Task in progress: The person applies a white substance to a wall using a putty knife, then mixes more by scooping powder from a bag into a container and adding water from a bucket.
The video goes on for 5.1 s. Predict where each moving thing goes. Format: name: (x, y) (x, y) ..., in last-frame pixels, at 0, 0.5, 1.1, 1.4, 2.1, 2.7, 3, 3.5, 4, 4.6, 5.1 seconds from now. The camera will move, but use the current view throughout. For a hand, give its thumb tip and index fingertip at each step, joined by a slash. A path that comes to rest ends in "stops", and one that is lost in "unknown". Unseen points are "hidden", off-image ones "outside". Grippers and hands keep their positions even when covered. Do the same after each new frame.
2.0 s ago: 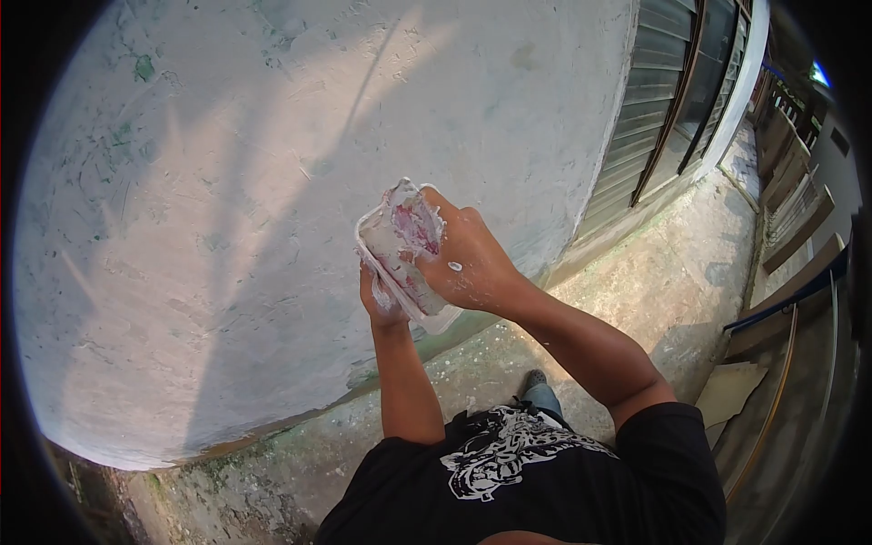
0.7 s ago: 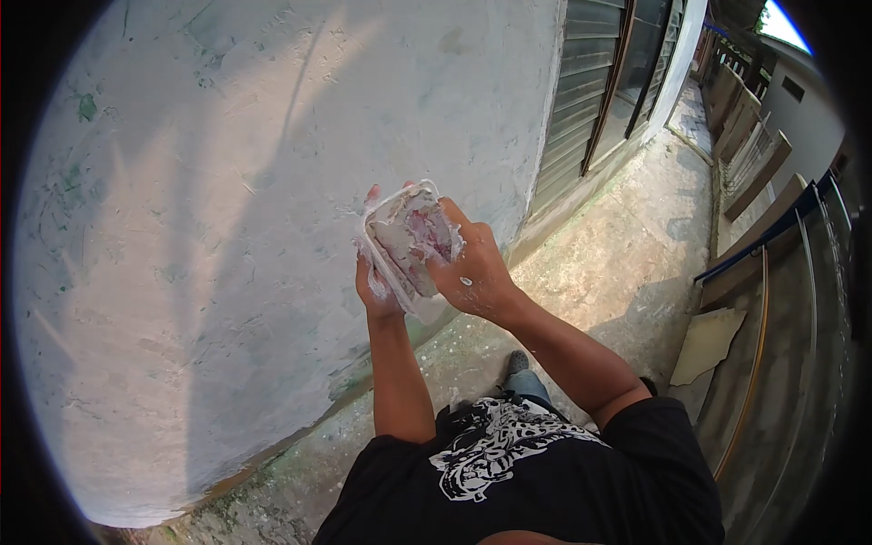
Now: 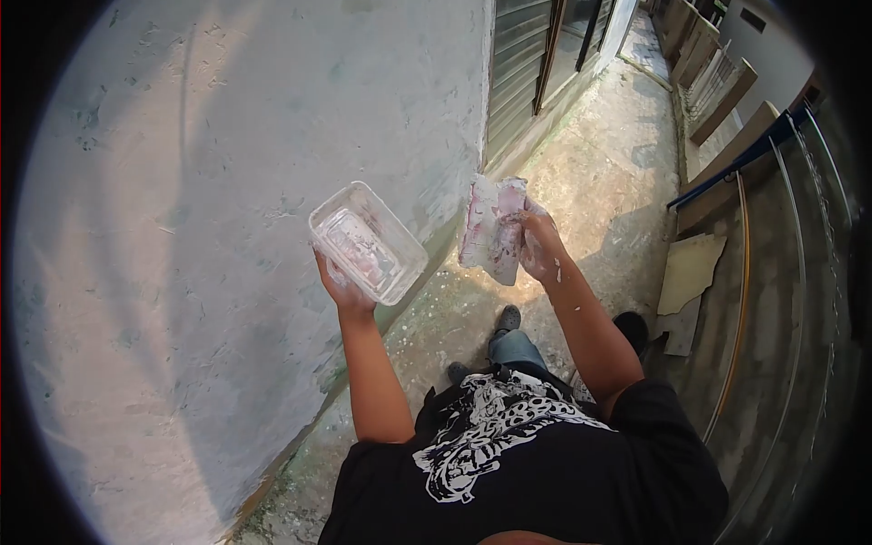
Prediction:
clear plastic tub: (367, 244) (405, 244) (413, 273) (406, 275) (409, 276) (411, 276) (411, 276) (417, 270) (423, 264) (431, 253) (449, 239)
wide red putty-covered scraper: (492, 228) (495, 241) (447, 246) (420, 247) (428, 246) (426, 262) (450, 236) (442, 252) (442, 255) (441, 250) (451, 244)
left hand: (313, 243)/(339, 211) (364, 230)/(392, 221) (394, 257)/(399, 256) (389, 260)/(392, 258) unknown
right hand: (506, 213)/(498, 193) (506, 241)/(501, 237) (445, 253)/(447, 255) (419, 258)/(421, 248) (434, 253)/(433, 244) (433, 273)/(425, 263) (450, 242)/(450, 235) (444, 258)/(443, 251) (446, 265)/(443, 256) (445, 258)/(442, 249) (455, 252)/(453, 245)

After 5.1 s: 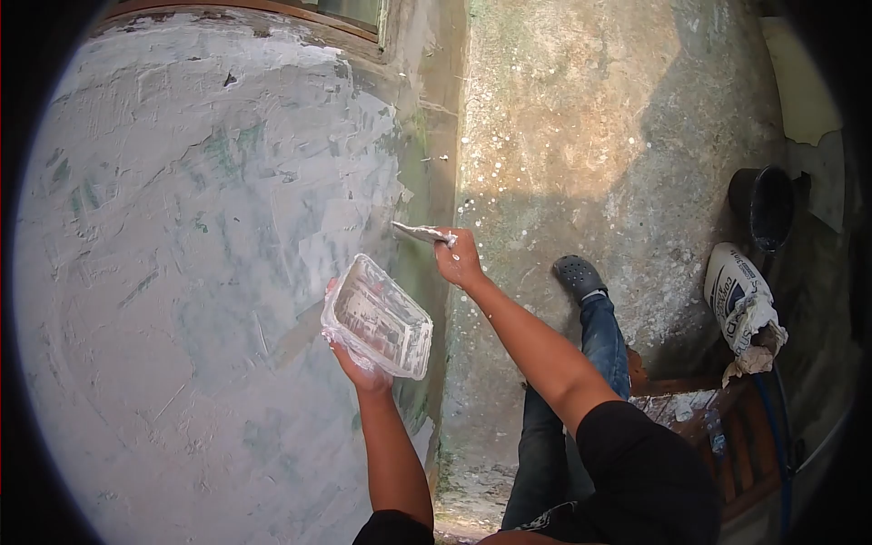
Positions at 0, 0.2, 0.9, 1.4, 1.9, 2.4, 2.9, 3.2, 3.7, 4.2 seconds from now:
clear plastic tub: (379, 317) (376, 319) (376, 326) (373, 312) (223, 521) hidden hidden hidden hidden hidden
wide red putty-covered scraper: (422, 233) (427, 176) (398, 159) (437, 133) (436, 199) hidden hidden hidden hidden hidden
left hand: (323, 332)/(336, 288) (318, 336)/(329, 290) (321, 351)/(326, 296) (311, 346)/(312, 275) (152, 539)/(125, 411) unknown
right hand: (437, 245)/(427, 229) (439, 194)/(435, 177) (401, 188)/(397, 162) (449, 145)/(443, 132) (459, 207)/(446, 178) unknown

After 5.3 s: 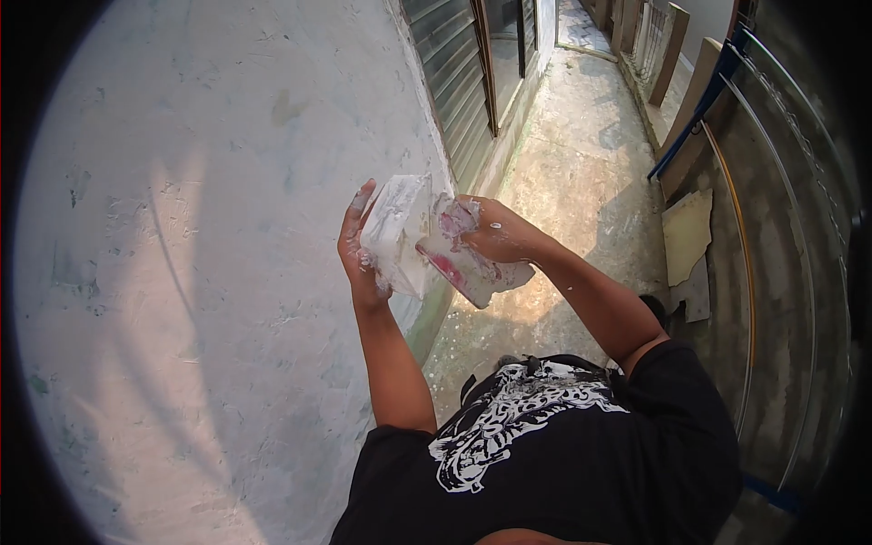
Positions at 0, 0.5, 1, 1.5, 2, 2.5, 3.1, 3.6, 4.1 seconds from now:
clear plastic tub: (399, 234) (423, 213) (451, 195) (439, 203) (438, 211) (427, 214) (367, 284) (349, 421) (383, 515)
wide red putty-covered scraper: (466, 260) (467, 271) (487, 227) (446, 234) (448, 226) (438, 199) (412, 206) (334, 400) (345, 495)
left hand: (368, 256)/(371, 185) (408, 212)/(400, 189) (448, 185)/(436, 187) (434, 192)/(422, 198) (431, 200)/(420, 205) (415, 203)/(403, 209) (330, 303)/(337, 278) (323, 457)/(313, 426) outside/(363, 535)
right hand: (465, 239)/(449, 218) (470, 256)/(464, 237) (491, 225)/(491, 226) (451, 244)/(449, 235) (452, 229)/(451, 227) (436, 207)/(439, 203) (427, 202)/(419, 192) (332, 388)/(313, 379) (320, 474)/(314, 479)

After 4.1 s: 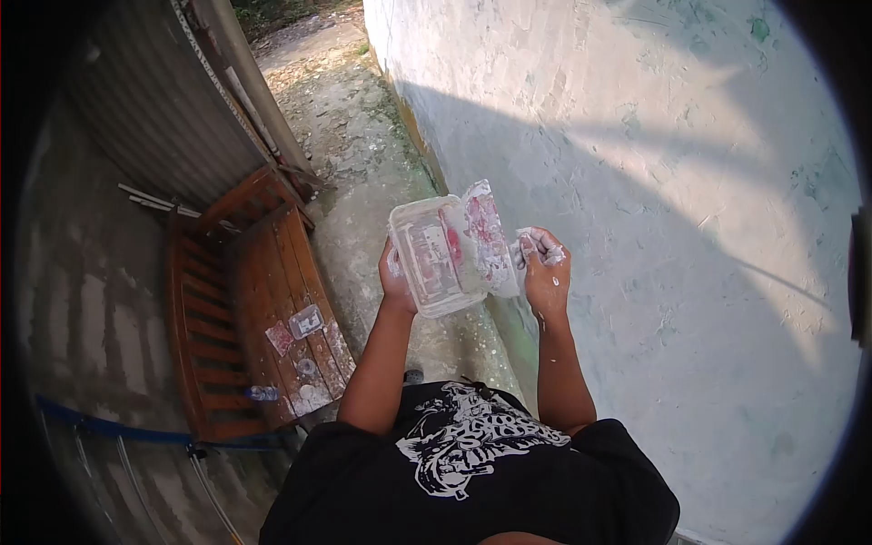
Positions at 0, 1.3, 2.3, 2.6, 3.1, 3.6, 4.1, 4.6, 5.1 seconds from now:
clear plastic tub: (436, 256) (286, 484) (293, 437) (289, 425) (289, 443) (342, 534) outside outside outside
wide red putty-covered scraper: (481, 241) (269, 458) (287, 421) (284, 413) (282, 429) (325, 528) outside outside outside
small clear plastic cup: (307, 369) (307, 369) (307, 369) (307, 369) (309, 385) (315, 470) (356, 513) (364, 501) (363, 503)
left hand: (395, 230)/(431, 219) (274, 502)/(267, 490) (287, 454)/(287, 445) (282, 439)/(284, 432) (285, 459)/(284, 450) outside/(351, 544) outside outside outside
right hand: (520, 242)/(519, 229) (297, 465)/(280, 454) (306, 383)/(303, 373) (309, 382)/(303, 370) (310, 389)/(307, 380) (315, 481)/(308, 476) (357, 523)/(347, 519) (365, 512)/(362, 509) (363, 505)/(361, 502)

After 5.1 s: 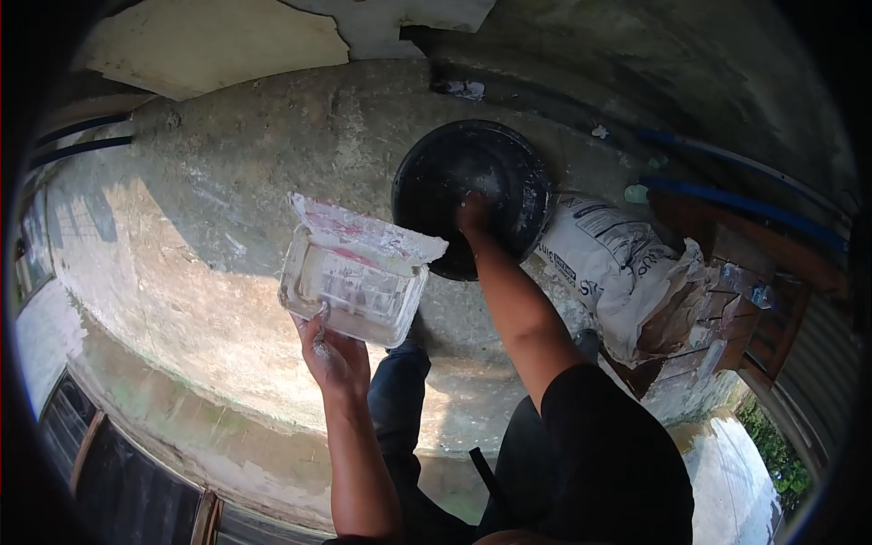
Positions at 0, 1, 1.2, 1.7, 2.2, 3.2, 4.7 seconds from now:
small clear plastic cup: (466, 211) (472, 217) (492, 225) hidden hidden hidden hidden
right hand: (457, 201)/(462, 197) (453, 225)/(468, 221) (479, 241)/(496, 238) unknown

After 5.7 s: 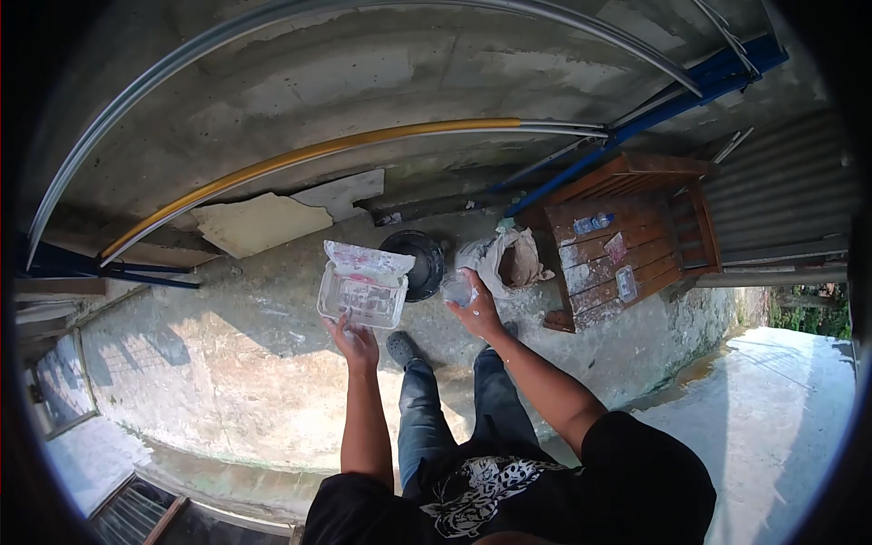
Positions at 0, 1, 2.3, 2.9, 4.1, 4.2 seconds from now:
clear plastic tub: (362, 293) (390, 297) (567, 296) (579, 289) (601, 291) (603, 288)
wide red putty-covered scraper: (368, 262) (394, 275) (574, 284) (604, 280) (616, 304) (620, 305)
small clear plastic cup: (458, 287) (435, 272) (604, 288) (616, 284) hidden hidden
left hand: (349, 314)/(330, 298) (376, 312)/(371, 301) (559, 302)/(553, 291) (573, 294)/(564, 279) (599, 294)/(587, 278) (599, 292)/(592, 273)
right hand: (450, 303)/(461, 269) (434, 263)/(440, 264) (604, 294)/(607, 287) (608, 295)/(610, 290) (620, 317)/(620, 315) (625, 316)/(624, 314)

